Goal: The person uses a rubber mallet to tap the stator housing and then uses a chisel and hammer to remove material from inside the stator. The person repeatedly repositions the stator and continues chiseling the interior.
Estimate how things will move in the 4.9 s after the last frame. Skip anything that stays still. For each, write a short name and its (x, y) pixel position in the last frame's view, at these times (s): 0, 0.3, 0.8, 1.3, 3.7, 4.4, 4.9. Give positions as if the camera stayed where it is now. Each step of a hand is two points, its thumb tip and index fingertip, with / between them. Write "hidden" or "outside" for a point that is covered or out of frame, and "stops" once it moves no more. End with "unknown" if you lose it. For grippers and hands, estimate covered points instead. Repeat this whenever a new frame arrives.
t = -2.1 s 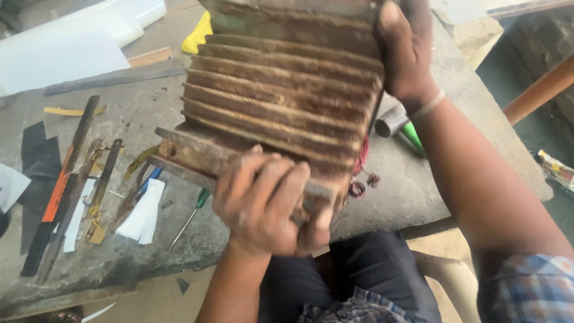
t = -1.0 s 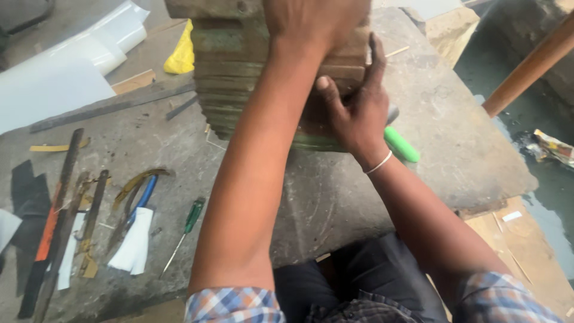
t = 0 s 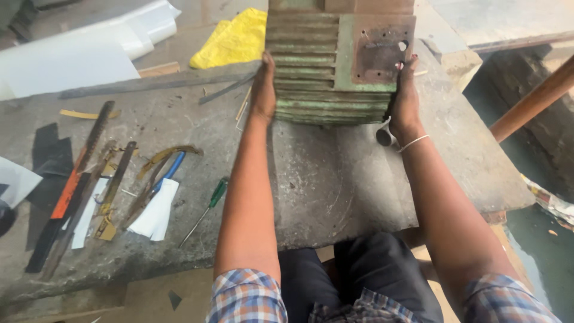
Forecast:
green finned motor stator housing: (339, 54) (337, 56) (301, 131) (245, 132) (328, 84) (306, 96) (256, 111)
left hand: (263, 43)/(269, 39) (275, 70)/(278, 68) (269, 200)/(273, 182) (194, 195)/(193, 181) outside (280, 166)/(251, 142) (177, 130)/(188, 112)
right hand: (414, 53)/(383, 52) (417, 55)/(389, 58) (413, 130)/(397, 114) (402, 148)/(412, 120) (448, 163)/(453, 144) (399, 81)/(355, 78) (324, 230)/(347, 182)

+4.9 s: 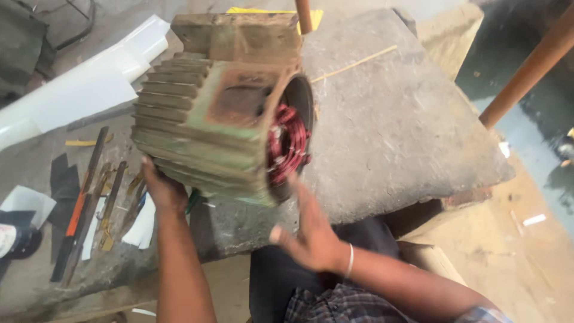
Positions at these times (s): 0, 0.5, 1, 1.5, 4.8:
green finned motor stator housing: (229, 117) (237, 118) (242, 119) (237, 111) hidden
left hand: (140, 152)/(154, 132) (130, 116)/(154, 100) (135, 115)/(160, 101) (153, 164)/(176, 145) unknown
right hand: (280, 230)/(299, 181) (314, 183)/(343, 141) (286, 130)/(322, 87) (319, 126)/(302, 103) unknown

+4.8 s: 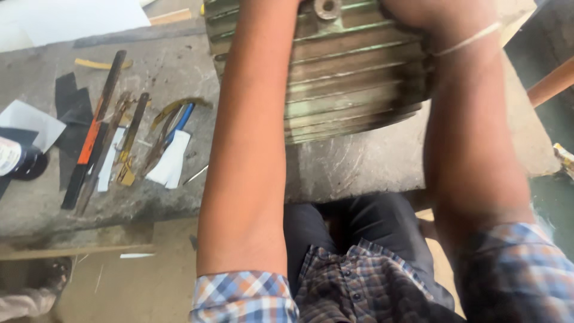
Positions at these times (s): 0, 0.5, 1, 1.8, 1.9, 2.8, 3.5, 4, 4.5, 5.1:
green finned motor stator housing: hidden hidden (334, 66) (320, 76) (300, 72) (286, 80) (299, 75) (318, 71) stops
orange hacksaw blade with black grip: (94, 130) (94, 130) (94, 130) (94, 130) (94, 130) (94, 130) (94, 130) (94, 130) (90, 122) (99, 116)
metal bar with yellow tape scraps: (102, 154) (102, 154) (102, 154) (102, 154) (102, 154) (102, 154) (102, 154) (102, 154) (102, 154) (107, 131)

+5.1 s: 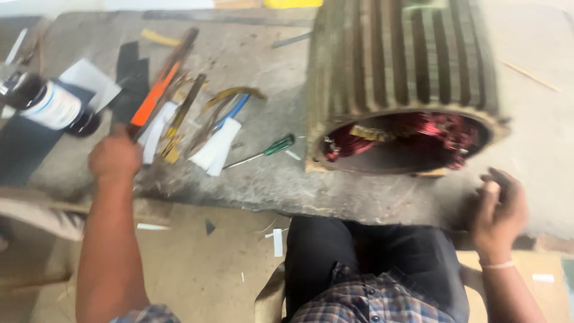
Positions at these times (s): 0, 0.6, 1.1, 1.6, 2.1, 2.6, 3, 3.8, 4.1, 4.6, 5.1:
orange hacksaw blade with black grip: (157, 90) (78, 128) (341, 225) (316, 237) (344, 219) (353, 214) (348, 213) (348, 205) (342, 200) (359, 217) (354, 213)
metal bar with yellow tape scraps: (163, 106) (122, 200) (329, 278) (533, 238) (455, 218) (426, 209) (374, 192) (402, 202) (395, 190) (423, 200) (430, 199)
left hand: (145, 137)/(123, 125) (129, 245)/(116, 251) (286, 315)/(284, 301) (272, 315)/(279, 305) (347, 270)/(353, 269) (355, 256)/(364, 267) (344, 248)/(357, 258) (346, 236)/(357, 247) (337, 236)/(347, 245) (355, 249)/(367, 257) (352, 249)/(364, 261)
right hand: (496, 184)/(493, 178) (471, 210)/(473, 201) (318, 319)/(298, 308) (481, 280)/(448, 256) (458, 252)/(437, 242) (436, 249)/(424, 234) (409, 233)/(406, 233) (409, 236)/(403, 237) (403, 229)/(396, 227) (430, 243)/(419, 246) (442, 245)/(430, 249)

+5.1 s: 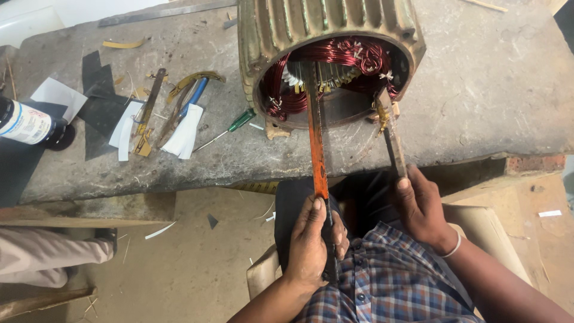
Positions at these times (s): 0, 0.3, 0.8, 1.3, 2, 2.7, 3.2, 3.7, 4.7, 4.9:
orange hacksaw blade with black grip: (319, 169) (319, 168) (318, 163) (323, 169) (325, 168) (353, 167) (357, 162) (338, 165) (333, 170) (335, 168)
metal bar with yellow tape scraps: (393, 142) (374, 144) (346, 148) (404, 140) (388, 144) (422, 141) (436, 136) (413, 143) (420, 135) (442, 132)
left hand: (316, 199)/(331, 209) (315, 199)/(329, 210) (313, 191)/(328, 202) (321, 198)/(335, 210) (323, 193)/(336, 203) (358, 209)/(372, 222) (367, 213)/(381, 221) (344, 204)/(359, 215) (331, 199)/(349, 211) (331, 197)/(352, 210)
right hand: (406, 182)/(400, 189) (384, 176)/(388, 176) (378, 182)/(382, 181) (402, 175)/(395, 180) (394, 179)/(386, 178) (426, 181)/(415, 188) (434, 182)/(426, 187) (421, 182)/(415, 191) (432, 178)/(425, 185) (432, 175)/(419, 180)

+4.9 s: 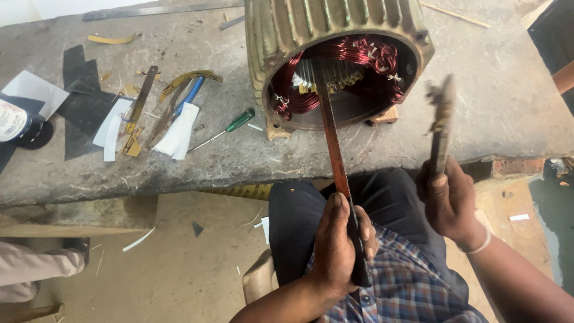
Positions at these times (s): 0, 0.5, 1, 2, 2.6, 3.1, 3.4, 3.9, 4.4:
orange hacksaw blade with black grip: (338, 169) (330, 169) (327, 163) (338, 167) (341, 166) (340, 165) (337, 168) (334, 164) (340, 168)
metal bar with yellow tape scraps: (440, 135) (456, 137) (354, 149) (415, 123) (411, 127) (367, 144) (492, 121) (417, 136) (368, 146)
left hand: (335, 197)/(355, 210) (325, 200)/(341, 211) (321, 192)/(337, 200) (337, 192)/(351, 204) (342, 191)/(358, 207) (341, 195)/(356, 212) (334, 199)/(350, 209) (331, 194)/(346, 201) (339, 198)/(357, 219)
right hand: (432, 175)/(417, 181) (425, 170)/(408, 166) (391, 179)/(391, 178) (424, 164)/(418, 173) (426, 167)/(424, 176) (402, 171)/(406, 167) (442, 164)/(432, 162) (432, 154)/(423, 149) (395, 176)/(404, 168)

